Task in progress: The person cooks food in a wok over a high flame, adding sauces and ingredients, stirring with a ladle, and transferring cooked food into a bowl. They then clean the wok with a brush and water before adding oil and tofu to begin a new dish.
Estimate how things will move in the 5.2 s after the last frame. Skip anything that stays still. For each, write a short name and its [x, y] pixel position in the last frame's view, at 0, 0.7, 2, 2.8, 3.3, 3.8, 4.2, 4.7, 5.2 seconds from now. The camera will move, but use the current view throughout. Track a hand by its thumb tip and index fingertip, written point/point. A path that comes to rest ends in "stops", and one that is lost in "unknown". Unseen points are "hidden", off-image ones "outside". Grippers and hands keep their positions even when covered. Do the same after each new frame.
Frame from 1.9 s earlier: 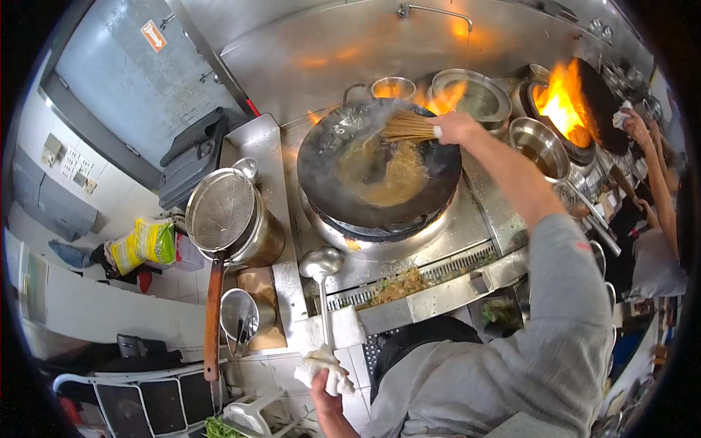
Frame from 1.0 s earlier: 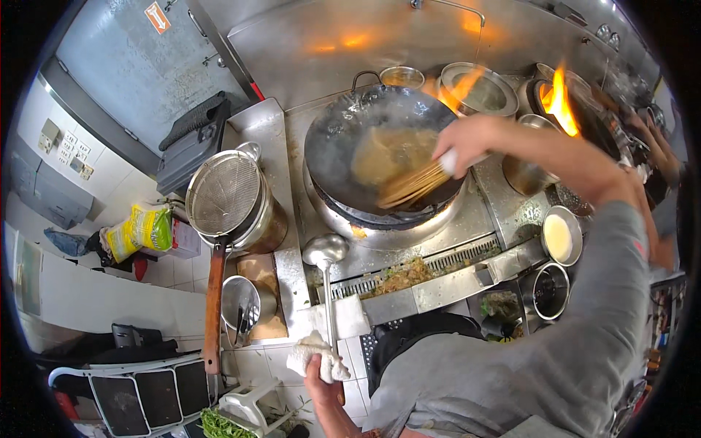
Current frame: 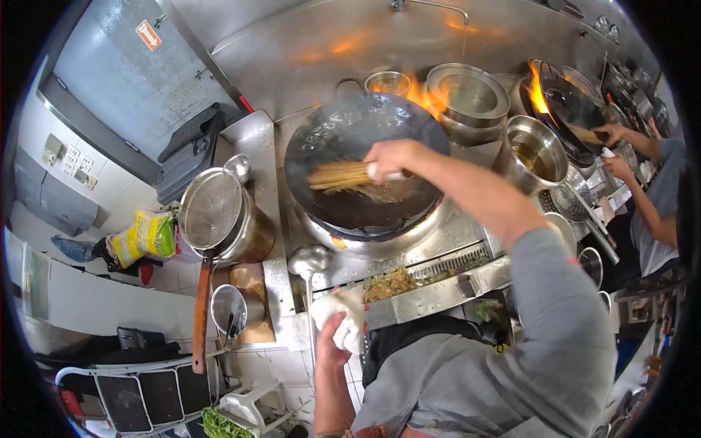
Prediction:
bamboo wok brush: [353, 175] [419, 174] [356, 191] [468, 254] [466, 216] [420, 218] [452, 221] [394, 191] [350, 170]
white cloth: [341, 319] [346, 297] [352, 232] [332, 250] [331, 259] [343, 265] [346, 274] [379, 239] [344, 305]
large black wok: [367, 161] [367, 161] [365, 160] [332, 165] [320, 166] [339, 155] [346, 163] [376, 171] [360, 168]
left hand: [338, 313]/[341, 291] [327, 285]/[354, 277] [352, 225]/[357, 222] [333, 244]/[329, 237] [343, 260]/[330, 250] [357, 267]/[341, 256] [357, 274]/[342, 264] [374, 230]/[380, 228] [343, 301]/[346, 293]
right hand: [382, 187]/[372, 173] [456, 168]/[443, 162] [381, 212]/[371, 192] [464, 297]/[470, 269] [478, 279]/[496, 235] [462, 236]/[429, 207] [491, 240]/[461, 215] unknown

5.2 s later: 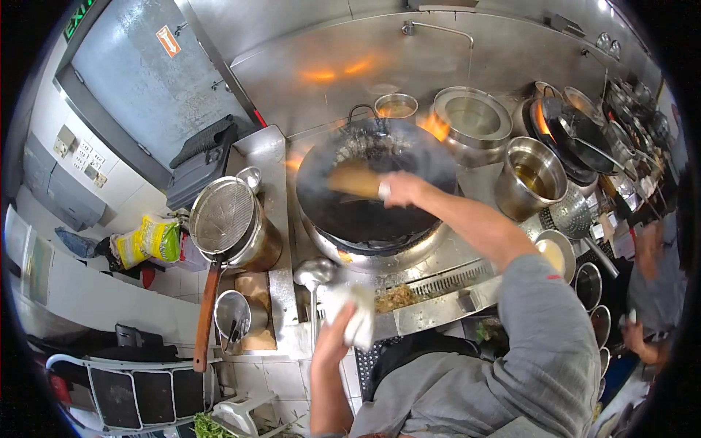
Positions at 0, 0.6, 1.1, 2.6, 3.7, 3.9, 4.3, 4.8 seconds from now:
bamboo wok brush: [365, 183] [351, 198] [353, 209] [381, 222] [443, 182] [413, 105] [478, 123] [480, 254]
white cloth: [350, 311] [279, 420] hidden [335, 429] [314, 431] [278, 415] [191, 398] [201, 332]
left hand: [350, 307]/[353, 300] [274, 421]/[277, 416] [322, 391]/[329, 392] [336, 412]/[343, 413] [310, 423]/[318, 421] [267, 413]/[275, 407] [201, 386]/[199, 384] [187, 321]/[213, 306]
right hand: [389, 207]/[382, 187] [383, 217]/[374, 198] [378, 223]/[370, 207] [422, 220]/[411, 204] [474, 175]/[457, 163] [441, 135]/[442, 129] [500, 159]/[484, 133] [492, 284]/[500, 264]

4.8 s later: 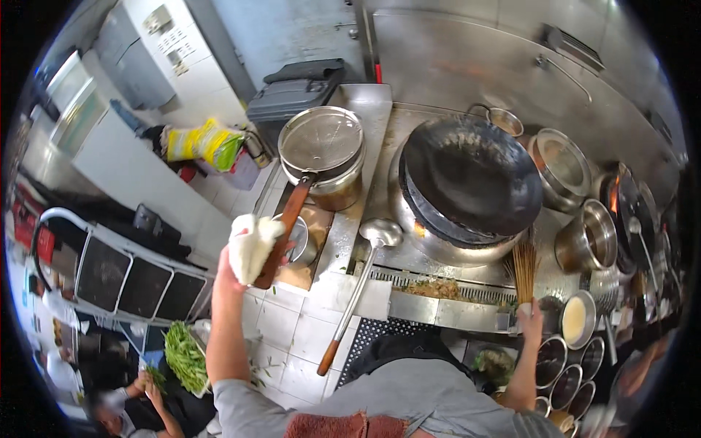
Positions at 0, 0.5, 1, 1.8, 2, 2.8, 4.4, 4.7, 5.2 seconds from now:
white cloth: [252, 245] [334, 290] [311, 371] [301, 311] [307, 314] [292, 182] [327, 109] [341, 92] [367, 88]
mesh strainer with wooden handle: [321, 141] [308, 157] [323, 101] [404, 75] [404, 107] [542, 128] [504, 164] [512, 167] [518, 170]
steel oil pot: [331, 175] [331, 175] [331, 175] [331, 175] [331, 175] [328, 162] [381, 134] [385, 132] [392, 127]
left hand: [243, 228]/[277, 223] [321, 278]/[332, 265] [301, 364]/[307, 355] [300, 307]/[308, 298] [304, 308]/[297, 294] [297, 173]/[301, 184] [337, 108]/[335, 112] [348, 95]/[336, 89] [374, 88]/[361, 78]
right hand: [521, 311]/[533, 297] [395, 212]/[373, 230] [417, 201]/[388, 197] [484, 107]/[475, 94] [468, 113]/[460, 107] [575, 314]/[586, 293] [517, 295]/[502, 271] [522, 293]/[506, 267] [530, 288]/[514, 266]

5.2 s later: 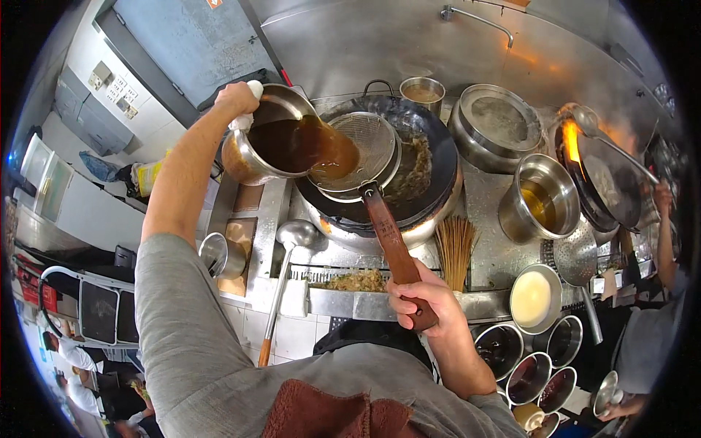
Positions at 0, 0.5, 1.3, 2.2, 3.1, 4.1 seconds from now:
white cloth: [248, 105] [286, 83] [305, 93] [314, 81] [208, 211] [329, 290]
mesh strainer with wooden handle: [356, 153] [354, 161] [361, 167] [360, 162] [232, 150] [223, 163]
steel oil pot: [271, 136] [283, 134] [291, 125] [295, 133] [229, 195] [244, 192]
left hand: [252, 103]/[243, 96] [279, 97]/[276, 90] [321, 109]/[321, 100] [302, 93]/[301, 90] [199, 206]/[206, 202] [335, 288]/[333, 286]
right hand: [405, 289]/[392, 262] [404, 296]/[391, 268] [418, 289]/[403, 263] [427, 292]/[411, 264] [243, 266]/[241, 243] [346, 371]/[359, 355]

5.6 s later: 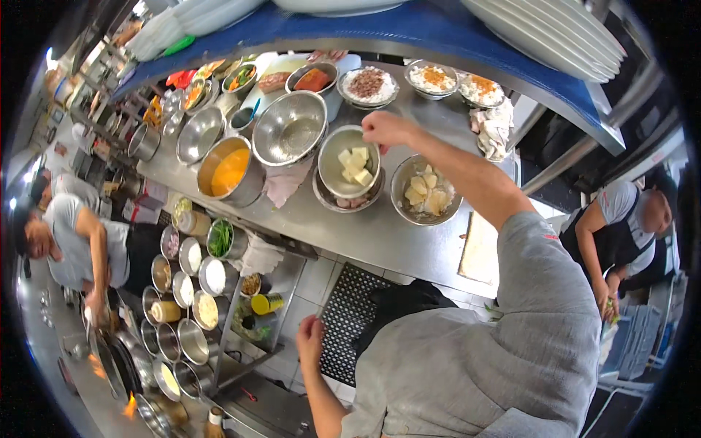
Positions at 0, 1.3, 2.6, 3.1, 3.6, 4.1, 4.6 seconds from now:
small steel tofu bowl: [349, 162] outside outside outside outside outside outside
left hand: [318, 321]/[318, 317] outside outside outside outside outside outside
right hand: [367, 136]/[369, 138] outside outside outside outside outside outside

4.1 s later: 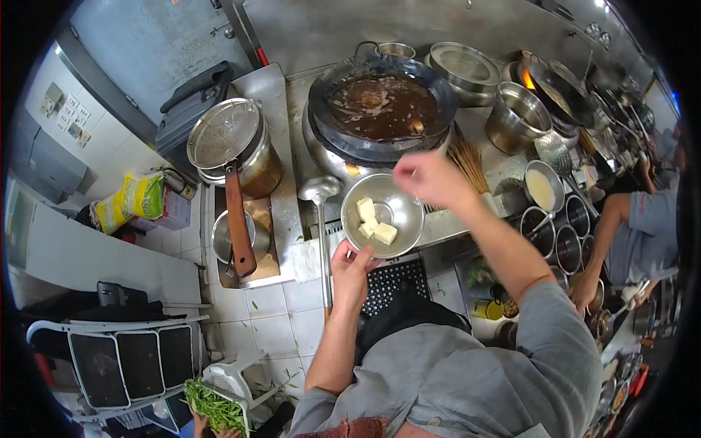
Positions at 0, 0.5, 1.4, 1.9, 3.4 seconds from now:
small steel tofu bowl: [382, 216] [391, 226] [358, 219] [366, 219] [357, 205]
white tofu piece: [366, 208] [385, 220] hidden hidden hidden
white tofu piece: [386, 233] [393, 244] [363, 236] [366, 235] hidden
white tofu piece: [368, 228] [377, 238] [346, 231] [349, 234] [395, 125]
left hand: [370, 246]/[365, 247] [378, 256]/[375, 251] [349, 250]/[346, 246] [357, 254]/[353, 251] [352, 238]/[347, 237]
right hand: [399, 182]/[400, 174] [387, 220]/[381, 208] [390, 128]/[395, 122] [369, 241]/[365, 223] [396, 127]/[396, 121]

